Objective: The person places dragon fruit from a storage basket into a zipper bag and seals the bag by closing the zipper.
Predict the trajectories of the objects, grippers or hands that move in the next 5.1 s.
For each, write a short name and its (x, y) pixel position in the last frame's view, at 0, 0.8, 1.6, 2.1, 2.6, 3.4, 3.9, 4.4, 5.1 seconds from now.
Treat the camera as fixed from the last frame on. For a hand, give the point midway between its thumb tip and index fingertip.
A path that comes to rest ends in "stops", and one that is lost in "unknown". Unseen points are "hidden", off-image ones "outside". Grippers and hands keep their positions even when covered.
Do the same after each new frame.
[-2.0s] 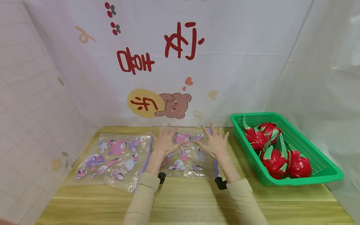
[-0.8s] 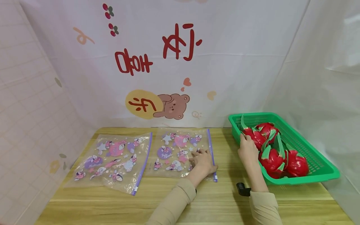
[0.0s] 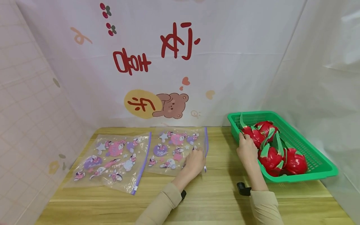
clear zipper bag with cartoon print: (178, 151) (177, 151) (176, 149) (177, 143) (175, 141) (179, 138) stops
left hand: (203, 157) (201, 156) (195, 155) (188, 145) (188, 143) (184, 139) (186, 140) stops
right hand: (242, 139) (208, 152) (208, 158) (208, 160) (207, 161) (205, 164) (206, 164) (245, 146) (272, 165)

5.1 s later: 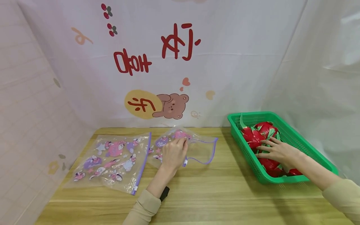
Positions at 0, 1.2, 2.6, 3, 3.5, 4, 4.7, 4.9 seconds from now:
red dragon fruit: (270, 160) (266, 141) (206, 151) (203, 151) (199, 154) (195, 156) (191, 155) (191, 153)
right hand: (272, 165) (270, 142) (210, 152) (205, 152) (202, 156) (194, 162) (192, 159) (192, 156)

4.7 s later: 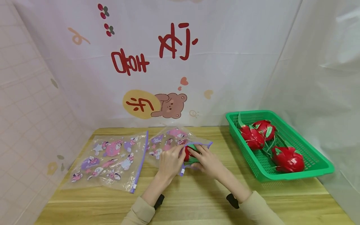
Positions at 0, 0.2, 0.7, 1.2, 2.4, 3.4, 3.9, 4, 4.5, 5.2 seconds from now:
red dragon fruit: (189, 154) (189, 152) (188, 152) (185, 148) (182, 142) (174, 137) (172, 135) stops
left hand: (185, 149) (185, 149) (184, 146) (182, 147) (180, 144) (178, 151) (176, 151) (175, 150) (174, 147) (176, 146)
right hand: (190, 158) (191, 155) (192, 161) (188, 152) (190, 149) (186, 145) (184, 141) (184, 141) (183, 145) (206, 140)

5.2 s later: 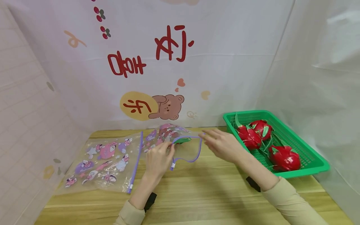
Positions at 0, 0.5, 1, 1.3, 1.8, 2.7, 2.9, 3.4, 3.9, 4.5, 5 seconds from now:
red dragon fruit: (250, 138) (247, 136) (246, 136) (245, 136) (246, 136) (247, 133) (248, 133) (252, 129) (253, 126) (240, 126) (228, 138)
right hand: (203, 140) (245, 135) (244, 138) (244, 138) (244, 137) (246, 136) (247, 135) (252, 131) (254, 128) (241, 132) (229, 146)

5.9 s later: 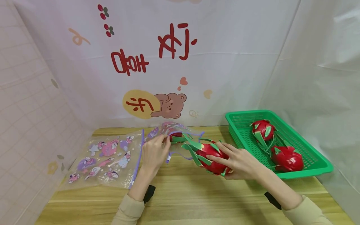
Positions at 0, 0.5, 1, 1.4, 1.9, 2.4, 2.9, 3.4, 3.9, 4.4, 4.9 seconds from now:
clear zipper bag with cartoon print: (172, 137) (172, 136) (170, 139) (167, 143) (166, 144) stops
red dragon fruit: (212, 157) (206, 159) (199, 152) (197, 151) (192, 153) (186, 154) (181, 157) (180, 162) stops
left hand: (169, 138) (170, 140) (172, 149) (168, 158) (168, 165) (169, 167) (167, 168) (168, 170) (169, 167) (170, 171) (168, 171)
right hand: (217, 165) (209, 167) (202, 158) (199, 155) (193, 155) (186, 158) (182, 164) (181, 171) (180, 169) (179, 170) (186, 163)

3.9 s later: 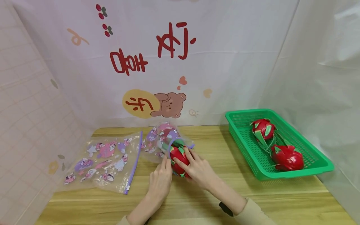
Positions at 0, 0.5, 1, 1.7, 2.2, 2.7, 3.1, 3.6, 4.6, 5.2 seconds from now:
clear zipper bag with cartoon print: (163, 142) (164, 144) (164, 144) (166, 143) (166, 132) (166, 133) (167, 139) (168, 151) (170, 150) (171, 148)
red dragon fruit: (179, 160) (179, 163) (181, 161) (179, 163) (179, 165) (177, 168) (177, 166) (173, 166) (171, 160) (167, 153)
left hand: (168, 167) (169, 171) (168, 171) (168, 153) (175, 142) (170, 139) (173, 146) (162, 179) (162, 178) (164, 171)
right hand: (180, 168) (178, 170) (185, 162) (186, 167) (185, 168) (182, 174) (181, 170) (179, 171) (176, 166) (172, 157)

